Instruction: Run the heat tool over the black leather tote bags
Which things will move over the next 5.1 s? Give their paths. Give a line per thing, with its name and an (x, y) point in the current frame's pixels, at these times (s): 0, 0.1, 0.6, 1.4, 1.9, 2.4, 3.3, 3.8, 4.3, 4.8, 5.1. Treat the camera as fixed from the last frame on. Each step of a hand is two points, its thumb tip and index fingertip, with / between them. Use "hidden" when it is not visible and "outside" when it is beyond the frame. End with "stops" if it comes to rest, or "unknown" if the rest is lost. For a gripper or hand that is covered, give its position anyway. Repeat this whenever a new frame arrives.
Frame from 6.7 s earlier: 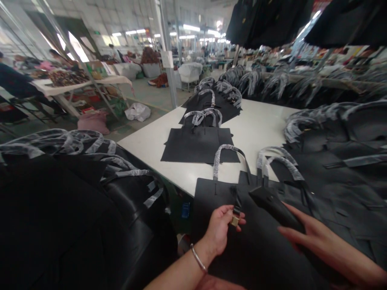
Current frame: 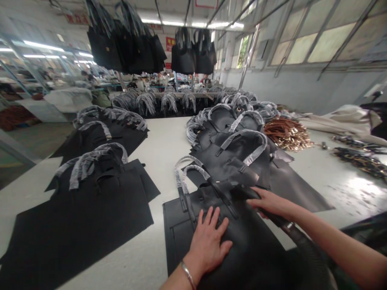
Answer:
black heat tool with hose: (260, 203) (259, 196) (245, 188) (254, 215) (242, 225) (219, 229) (217, 225) (214, 210) (225, 239) (220, 243) (217, 239)
left hand: (235, 244)/(230, 220) (235, 245)/(230, 220) (236, 244)/(230, 219) (232, 246)/(228, 231) (227, 263)/(228, 253) (227, 265)/(225, 256) (226, 260)/(225, 254) (208, 242)/(212, 238) (194, 226)/(192, 229) (194, 222)/(194, 223) (186, 210)/(190, 210)
right hand: (248, 201)/(248, 197) (245, 195)/(244, 187) (235, 187)/(236, 185) (246, 223)/(236, 209) (244, 239)/(229, 217) (219, 243)/(207, 223) (211, 238)/(210, 228) (208, 220)/(207, 203) (226, 259)/(219, 226) (223, 263)/(214, 228) (219, 257)/(211, 228)

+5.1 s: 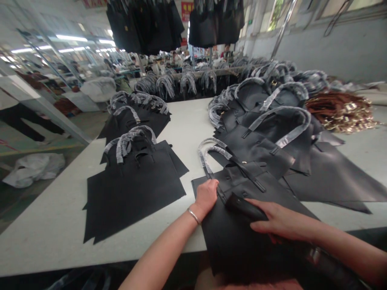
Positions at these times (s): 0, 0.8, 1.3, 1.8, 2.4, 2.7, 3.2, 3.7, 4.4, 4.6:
black heat tool with hose: (250, 212) (237, 193) (232, 213) (222, 208) (244, 213) (238, 224) (236, 219) (217, 205) (226, 204) (217, 200)
left hand: (215, 186)/(218, 186) (232, 227)/(230, 220) (239, 242)/(235, 237) (238, 240)/(233, 238) (211, 211)/(212, 206) (209, 209)/(206, 207) (204, 195)/(203, 202) (218, 231)/(214, 231) (217, 229)/(214, 228) (218, 228)/(214, 228)
right hand: (254, 226)/(242, 202) (236, 199)/(232, 188) (235, 225)/(223, 207) (222, 220)/(215, 209) (251, 229)/(234, 201) (250, 242)/(228, 211) (246, 235)/(228, 209) (221, 218)/(211, 204) (227, 216)/(217, 200) (218, 208)/(212, 194)

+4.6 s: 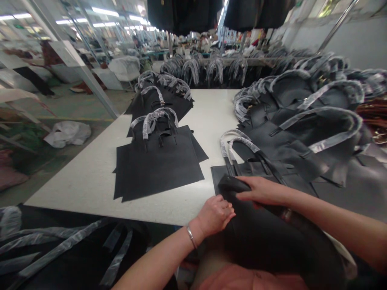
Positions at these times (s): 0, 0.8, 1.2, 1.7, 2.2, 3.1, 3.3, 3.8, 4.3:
black heat tool with hose: (239, 188) (244, 173) (247, 174) (240, 187) (236, 188) (222, 176) (227, 180) (273, 169) (333, 252)
black leather tote bag: (269, 222) (265, 202) (269, 201) (263, 189) (263, 189) (263, 189) (263, 189) (270, 201) (280, 183)
left hand: (235, 215)/(230, 214) (242, 215)/(239, 199) (256, 212)/(247, 194) (212, 178)/(215, 177) (217, 181)/(214, 182) (234, 224)/(237, 208) (234, 222)/(237, 208) (243, 213)/(241, 202) (254, 193)/(252, 176)
right hand: (242, 196)/(234, 183) (240, 178)/(239, 175) (246, 182)/(240, 169) (245, 199)/(232, 181) (244, 200)/(229, 183) (225, 183)/(218, 177) (228, 186)/(219, 181) (271, 183)/(266, 161) (335, 275)/(315, 232)

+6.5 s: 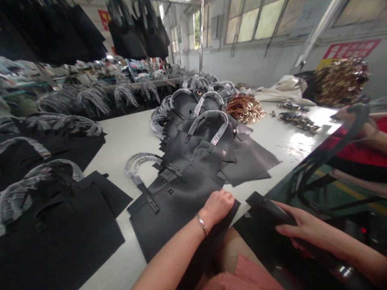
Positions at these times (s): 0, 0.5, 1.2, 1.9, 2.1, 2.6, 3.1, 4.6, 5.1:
black heat tool with hose: (273, 213) (271, 209) (250, 187) (259, 192) (252, 191) (242, 189) (211, 182) hidden (273, 181)
black leather tote bag: (181, 219) (185, 213) (184, 213) (188, 206) (189, 210) (188, 213) (190, 219) (195, 218) (209, 174)
left hand: (231, 202)/(231, 204) (231, 195)/(231, 197) (218, 190)/(221, 190) (223, 180)/(222, 181) (224, 180)/(225, 181) (213, 193)/(214, 184) (224, 204)/(222, 200) (198, 190)/(183, 185) (153, 121)/(166, 121)
right hand: (276, 227)/(267, 202) (274, 224)/(264, 200) (248, 198)/(244, 181) (258, 201)/(256, 186) (253, 201)/(248, 184) (241, 199)/(234, 190) (209, 191)/(207, 188) unknown

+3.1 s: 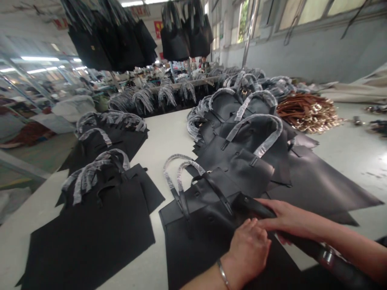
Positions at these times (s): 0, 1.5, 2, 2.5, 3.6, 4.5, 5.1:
black heat tool with hose: (259, 210) hidden (386, 246) (381, 249) (258, 200) (268, 265) (262, 256)
black leather tote bag: (227, 250) (233, 243) (284, 223) (249, 256) (246, 255) (240, 272) (239, 276)
left hand: (272, 243)/(268, 235) (234, 210)/(216, 198) (210, 134)/(221, 132) (201, 195)/(198, 198) (238, 237)/(224, 216) (243, 262)/(238, 253) (208, 241)/(213, 238)

